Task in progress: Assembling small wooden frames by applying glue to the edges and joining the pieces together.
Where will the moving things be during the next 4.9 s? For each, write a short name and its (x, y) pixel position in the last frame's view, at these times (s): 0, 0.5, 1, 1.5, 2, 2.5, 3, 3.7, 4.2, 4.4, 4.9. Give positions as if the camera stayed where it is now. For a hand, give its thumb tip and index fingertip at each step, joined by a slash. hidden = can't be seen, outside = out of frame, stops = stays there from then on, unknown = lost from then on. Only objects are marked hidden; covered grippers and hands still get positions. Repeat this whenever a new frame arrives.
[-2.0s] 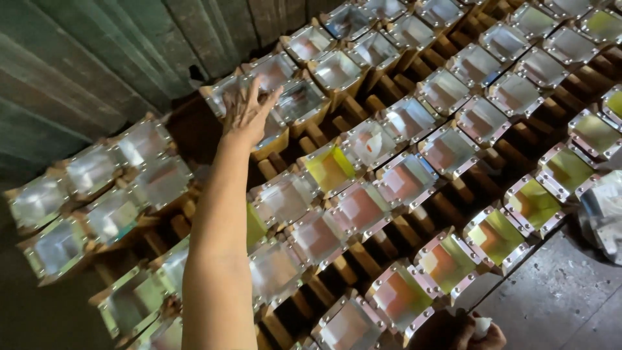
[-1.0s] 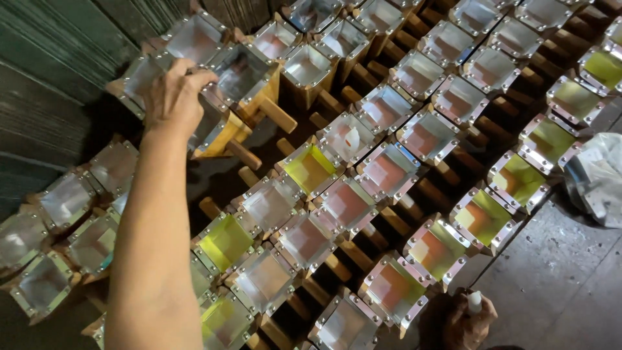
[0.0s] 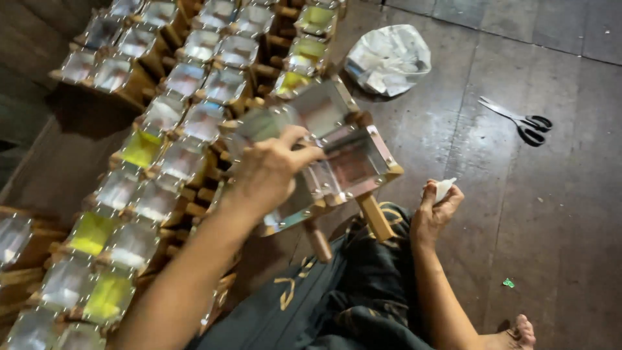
small white glue bottle: (442, 190) (449, 196) (456, 198) (453, 196) (446, 190) (335, 246) (343, 247) (349, 302) (334, 303) stops
wooden mug with metal rim: (294, 206) (352, 189) (369, 181) (367, 169) (344, 180) (298, 271) (303, 271) (303, 250) (295, 251) stops
wooden mug with metal rim and dark inside: (356, 165) (389, 166) (413, 151) (411, 164) stops
wooden mug with metal rim: (257, 134) (323, 137) (337, 131) (343, 145) stops
wooden mug with metal rim: (322, 109) (367, 124) (382, 112) (378, 132) stops
left hand: (280, 164)/(318, 158) (356, 157)/(365, 159) (380, 145)/(382, 148) (351, 163)/(324, 173) (334, 189)/(315, 179) (286, 277)/(270, 271) (296, 288)/(273, 277) (315, 289)/(282, 286) (311, 290)/(280, 292) stops
right hand: (434, 183)/(443, 184) (444, 188)/(453, 192) (453, 189)/(464, 193) (446, 188)/(459, 191) (440, 184)/(449, 184) (325, 253)/(327, 243) (332, 254)/(334, 240) (343, 307)/(339, 291) (333, 307)/(329, 297) stops

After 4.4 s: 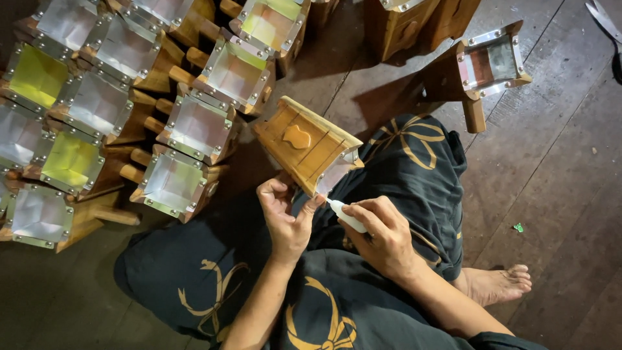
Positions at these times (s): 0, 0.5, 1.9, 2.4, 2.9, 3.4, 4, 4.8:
small white glue bottle: (348, 216) (346, 215) (379, 194) (374, 195) (368, 194) (372, 193) (364, 192) (356, 192)
wooden mug with metal rim: (309, 149) (308, 150) (309, 156) (316, 158) (316, 159) (310, 158) (297, 165) (296, 165)
left hand: (324, 197)/(286, 192) (325, 198)/(287, 194) (321, 210)/(285, 206) (322, 213)/(288, 211) (323, 213)/(290, 212) (322, 210)/(286, 207) (321, 199)/(275, 194) (325, 198)/(279, 180)
right hand: (343, 218)/(345, 209) (342, 217)/(343, 210) (372, 194)/(379, 186) (368, 193)/(371, 190) (365, 193)/(365, 189) (371, 194)/(372, 188) (359, 192)/(364, 187) (356, 193)/(356, 190)

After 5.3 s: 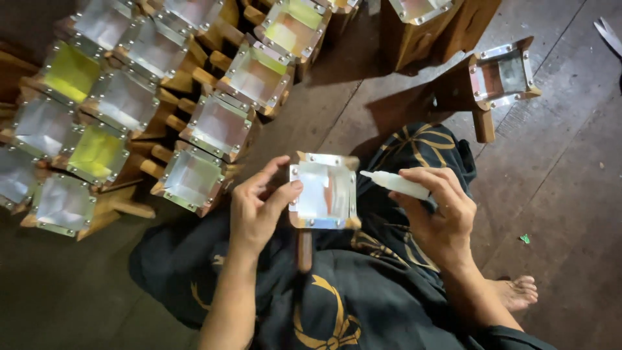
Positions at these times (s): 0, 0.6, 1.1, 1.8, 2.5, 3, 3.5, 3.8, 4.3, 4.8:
small white glue bottle: (397, 184) (350, 177) (349, 171) (353, 173) (389, 194) (383, 196) (388, 188) (365, 172) (352, 170) (349, 169)
wooden mug with metal rim: (323, 192) (322, 207) (324, 207) (329, 204) (333, 206) (331, 206) (332, 206) (328, 205) (325, 204) (322, 203)
left hand: (301, 185)/(290, 162) (321, 170)/(321, 179) (325, 166)/(324, 181) (334, 168)/(320, 187) (336, 166)/(316, 187) (335, 166)/(319, 188) (331, 167)/(319, 186) (327, 167)/(318, 185) (325, 166)/(325, 180) (324, 166)/(325, 178)
right hand: (397, 187)/(403, 175) (359, 181)/(350, 175) (366, 172)/(353, 174) (370, 171)/(357, 175) (396, 197)/(391, 191) (384, 198)/(385, 195) (393, 188)/(388, 183) (369, 176)/(367, 167) (359, 173)/(352, 168) (356, 170)/(351, 168)

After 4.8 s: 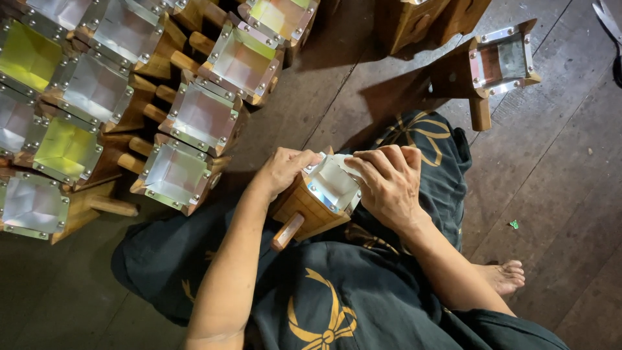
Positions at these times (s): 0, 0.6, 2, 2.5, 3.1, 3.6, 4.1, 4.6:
small white glue bottle: (346, 163) (307, 181) (373, 167) (395, 175) (376, 171) (370, 171) (372, 173) (368, 200)
wooden mug with metal rim: (317, 197) (301, 200) (309, 184) (330, 174) (318, 174) (315, 174) (312, 173) (310, 174)
left hand: (319, 159)/(320, 171) (288, 162)/(292, 175) (297, 146)/(309, 148) (345, 167)/(324, 140) (341, 176)/(320, 145) (336, 178)/(313, 145) (331, 177)/(305, 146) (331, 179)/(299, 145)
right hand: (353, 165)/(348, 163) (314, 185)/(311, 188) (373, 168)/(378, 159) (396, 175)/(397, 168) (375, 173)/(379, 166) (369, 174)/(372, 166) (369, 175)/(371, 166) (367, 204)/(370, 197)

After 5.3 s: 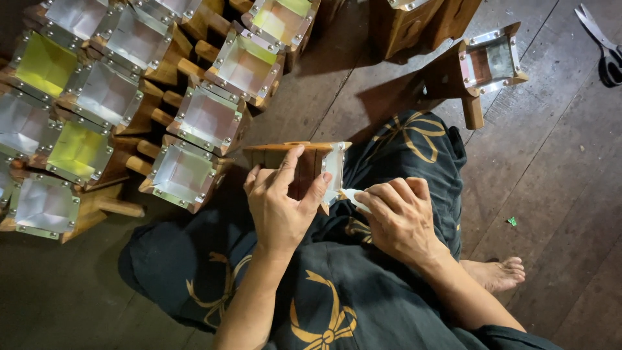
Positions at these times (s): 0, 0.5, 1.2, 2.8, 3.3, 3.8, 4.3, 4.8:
small white glue bottle: (357, 199) (375, 185) (386, 136) hidden hidden (401, 131) (396, 100) (478, 89)
wooden mug with metal rim: (306, 173) (308, 174) (183, 153) outside outside outside outside outside
wooden mug with metal rim and dark inside: (476, 66) (476, 66) (476, 66) (476, 66) (476, 66) (476, 66) (476, 66) (489, 71)
left hand: (328, 176)/(298, 147) (309, 180)/(287, 150) (134, 171)/(127, 143) outside outside (28, 30)/outside (40, 8)/outside (328, 159)/(325, 129)
right hand: (358, 203)/(358, 198) (374, 193)/(383, 184) (386, 139)/(391, 130) unknown

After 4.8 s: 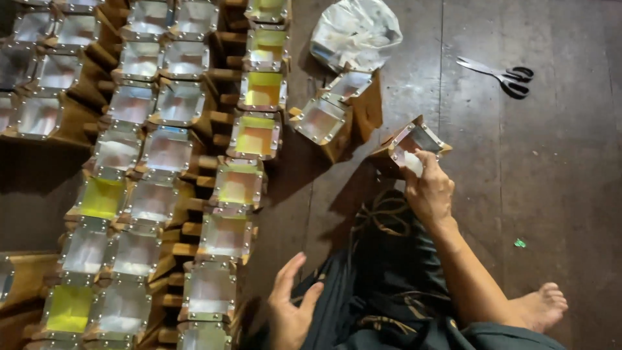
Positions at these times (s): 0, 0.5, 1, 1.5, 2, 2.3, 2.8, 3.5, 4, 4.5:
small white glue bottle: (413, 163) (423, 160) (468, 160) (342, 249) (335, 259) (334, 264) (373, 277) (367, 308) (349, 309) (346, 302)
wooden mug with metal rim and dark inside: (413, 148) (417, 154) (399, 159) (307, 283) (307, 290) (307, 293) (322, 279) (313, 266) (307, 269) (311, 264)
left hand: (318, 283)/(304, 259) (392, 204)/(375, 159) (404, 190)/(367, 146) (318, 319)/(269, 284) (298, 314)/(269, 299) (304, 309)/(277, 292) (325, 306)/(289, 304) (324, 293)/(291, 292) (313, 295)/(285, 295) (319, 290)/(289, 290)
right hand: (405, 169)/(418, 155) (414, 161)/(416, 153) (459, 162)/(460, 153) (333, 260)/(335, 248) (326, 273)/(327, 257) (326, 277)/(326, 261) (373, 286)/(363, 264) (370, 313)/(364, 299) (350, 312)/(337, 291) (348, 310)/(340, 288)

